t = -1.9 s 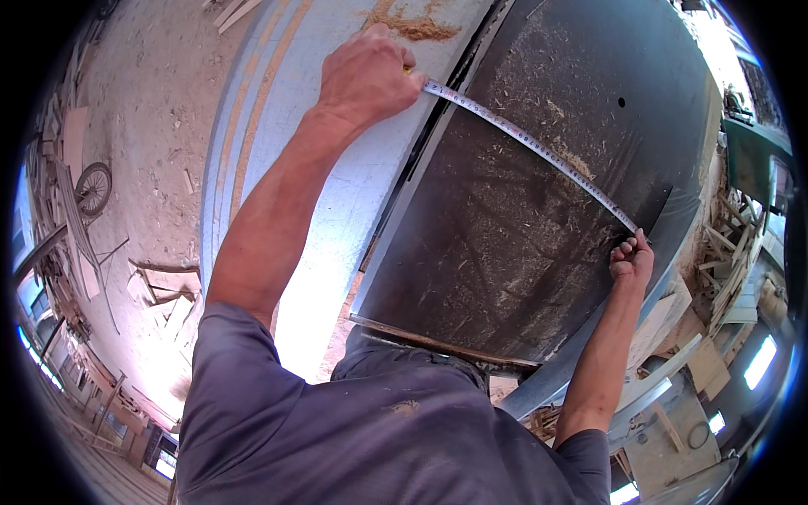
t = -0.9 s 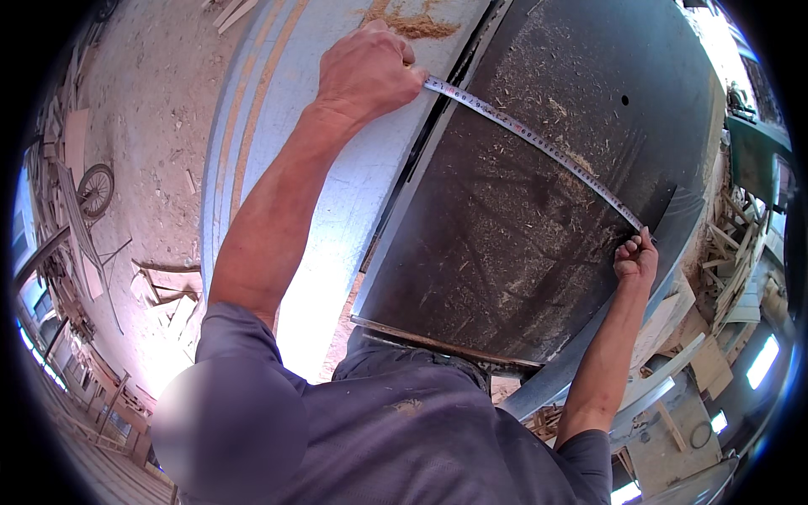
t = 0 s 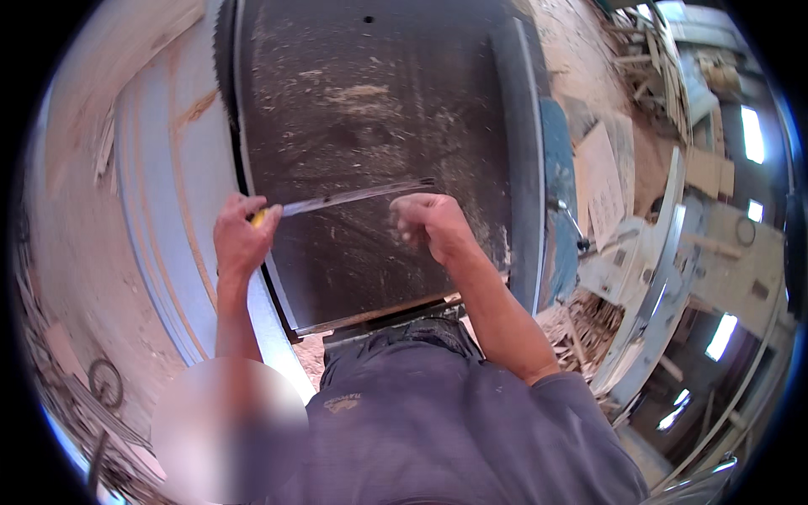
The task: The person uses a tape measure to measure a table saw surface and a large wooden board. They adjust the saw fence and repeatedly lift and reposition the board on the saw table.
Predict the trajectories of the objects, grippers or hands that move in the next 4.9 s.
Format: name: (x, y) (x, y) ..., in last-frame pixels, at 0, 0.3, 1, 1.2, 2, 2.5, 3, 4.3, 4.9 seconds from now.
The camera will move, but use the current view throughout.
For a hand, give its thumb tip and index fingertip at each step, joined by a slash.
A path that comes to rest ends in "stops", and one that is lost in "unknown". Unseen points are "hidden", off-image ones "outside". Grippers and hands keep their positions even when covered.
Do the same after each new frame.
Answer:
yellow tape measure: (260, 218) (327, 268) (383, 255) stops
metal saw fence with blue base: (535, 202) (535, 202) (517, 236) (521, 227) (528, 233) (514, 254) (507, 259) (524, 257) (528, 244)
dark metal wrench: hidden hidden (542, 228) (544, 236) (548, 265) (531, 318) (511, 292) (551, 281) (540, 287)
left hand: (277, 209)/(263, 201) (345, 259)/(326, 247) (530, 253)/(541, 233) (525, 257)/(539, 239) (539, 242)/(545, 234) (536, 257)/(547, 250) (532, 257)/(541, 248) (536, 268)/(546, 259) (541, 271)/(547, 260)
right hand: (409, 200)/(406, 205) (574, 260)/(573, 252) (528, 254)/(520, 242) (527, 253)/(518, 240) (529, 286)/(521, 275) (513, 331)/(510, 333) (499, 302)/(496, 301) (528, 288)/(529, 288) (529, 289)/(533, 286)

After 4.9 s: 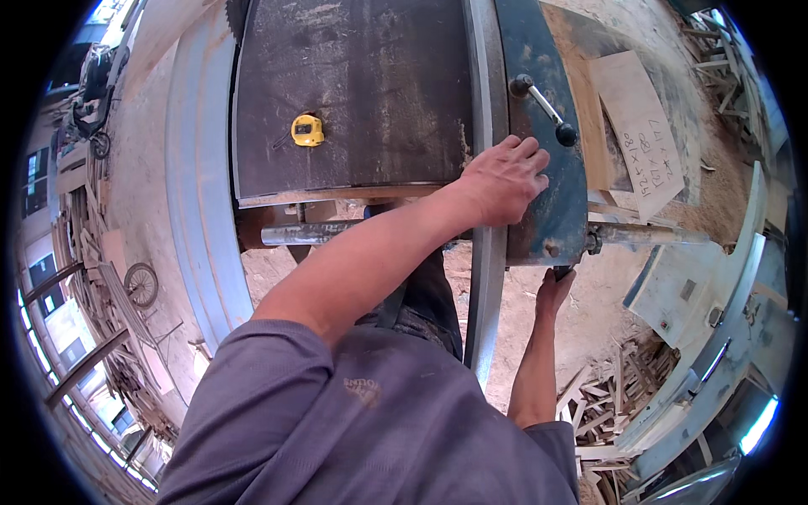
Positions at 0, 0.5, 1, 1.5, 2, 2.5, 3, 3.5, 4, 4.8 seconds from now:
yellow tape measure: (307, 130) (307, 130) (307, 130) (307, 130) (307, 130) (307, 130) (307, 130) (336, 134) (228, 108) (237, 66)
metal saw fence with blue base: (511, 164) (513, 164) (462, 173) (431, 150) (422, 166) (483, 170) (507, 8) stops
dark metal wrench: (562, 270) (557, 270) (528, 285) (545, 279) (527, 258) (543, 311) (533, 201) hidden hidden hidden
left hand: (520, 195)/(535, 186) (519, 193)/(535, 182) (513, 180)/(533, 173) (503, 170)/(525, 163) (500, 177)/(522, 171) (511, 182)/(529, 177) (384, 161)/(394, 141) (333, 132)/(338, 102) (234, 99)/(234, 101) (230, 57)/(225, 59)
right hand: (551, 274)/(557, 272) (549, 270)/(556, 270) (509, 305)/(515, 307) (528, 298)/(535, 297) (512, 256)/(523, 256) (528, 312)/(530, 309) (531, 239)/(550, 211) (342, 118)/(351, 116) (401, 34)/(408, 29) (473, 8)/(473, 14)

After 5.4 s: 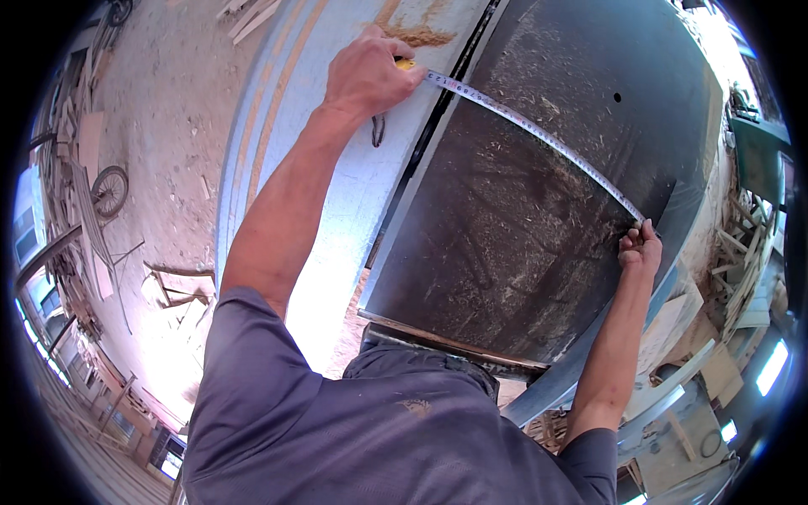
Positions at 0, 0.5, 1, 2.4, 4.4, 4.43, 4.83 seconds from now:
yellow tape measure: (404, 64) (411, 61) (423, 66) (427, 78) stops

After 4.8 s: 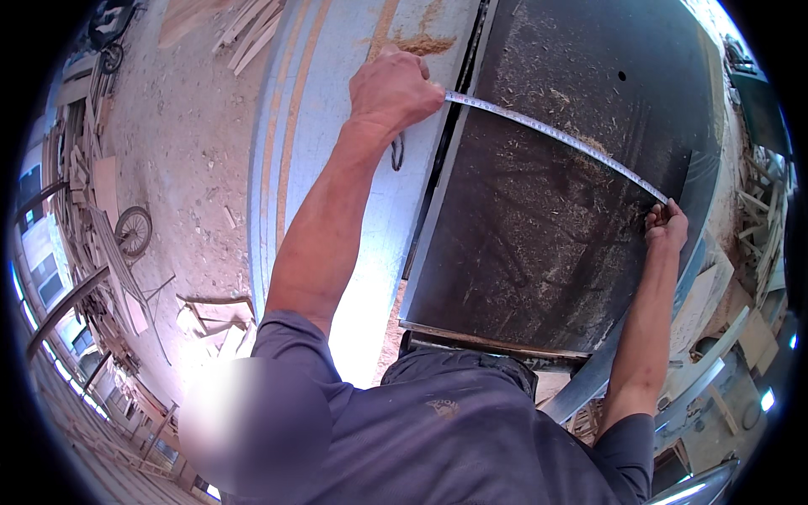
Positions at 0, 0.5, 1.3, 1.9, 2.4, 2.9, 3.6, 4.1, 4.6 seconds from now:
yellow tape measure: (432, 86) (433, 88) (433, 86) (452, 202) (609, 386) (631, 330) (631, 374) stops
long pale blue sliding saw table: (369, 196) (369, 196) (369, 196) (369, 196) (369, 196) (369, 196) (369, 196) (318, 327) (320, 366)
left hand: (430, 87)/(419, 78) (432, 88)/(419, 79) (428, 87)/(421, 78) (471, 204)/(453, 193) (588, 390)/(603, 360) (409, 403)/(401, 393) (387, 447)/(379, 443) (359, 480)/(353, 480) (327, 461)/(323, 459)
right hand: (669, 200)/(668, 202) (669, 200)/(668, 204) (668, 198)/(666, 201) (594, 234)/(589, 238) (636, 376)/(629, 374) (647, 331)/(655, 324) (517, 407)/(529, 397) (342, 415)/(331, 411) (341, 426)/(331, 424)

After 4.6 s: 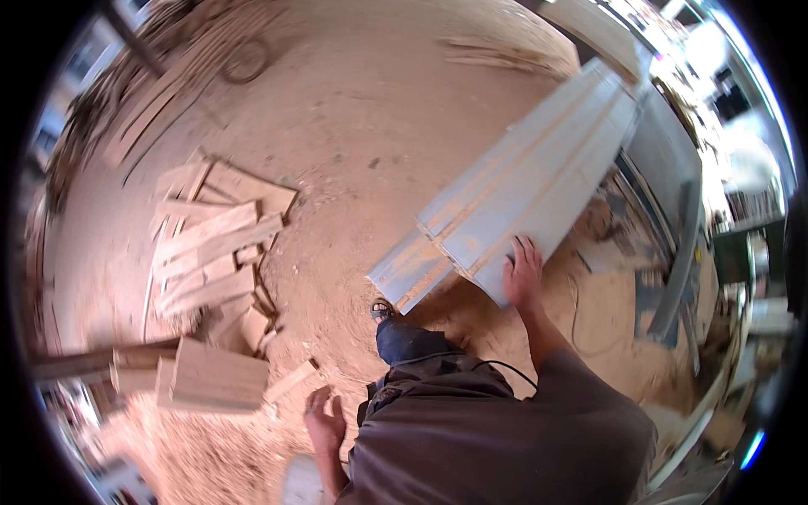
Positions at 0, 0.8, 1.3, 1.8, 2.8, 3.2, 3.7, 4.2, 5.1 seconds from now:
large wooden board: (593, 32) (593, 32) (593, 32) (593, 32) (593, 32) (599, 36) (596, 38) (591, 40) (541, 28)
long pale blue sliding saw table: (537, 177) (556, 143) (544, 117) (552, 84) (598, 125) (608, 133) (596, 161) (578, 181) (511, 188)
left hand: (335, 399)/(330, 391) (232, 302)/(234, 298) (232, 176)/(235, 170) (246, 176)/(244, 179) (523, 16)/(522, 21) (551, 25)/(544, 32) (544, 19)/(533, 27) (532, 20)/(522, 28) (487, 15)/(493, 26)
right hand: (510, 261)/(515, 239) (487, 261)/(509, 258) (459, 241)/(483, 248) (493, 186)/(511, 196) (505, 228)/(498, 249) (512, 222)/(504, 236) (478, 242)/(481, 252) (447, 280)/(431, 298) (482, 61)/(482, 74)

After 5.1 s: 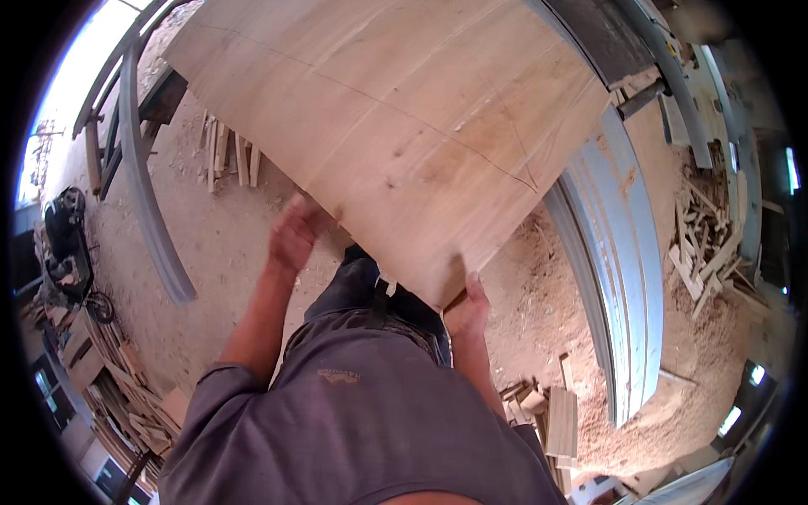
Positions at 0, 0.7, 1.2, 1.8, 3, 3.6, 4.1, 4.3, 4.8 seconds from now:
large wooden board: (404, 114) (471, 183) (433, 129) (538, 224) (562, 166) (540, 130) (544, 150) (543, 160) (541, 175)
left hand: (291, 203)/(315, 190) (263, 178)/(272, 169) (226, 147)/(239, 141) (234, 166)/(251, 158) (438, 181)/(435, 192) (448, 224)/(452, 226) (456, 233)/(455, 242) stops
right hand: (474, 271)/(468, 256) (498, 330)/(500, 323) (533, 336)/(527, 336) (559, 344)/(547, 344) (584, 319)/(594, 325) (619, 160)/(642, 179) (626, 166)/(644, 183) (628, 173)/(645, 190) (630, 174)/(637, 184)

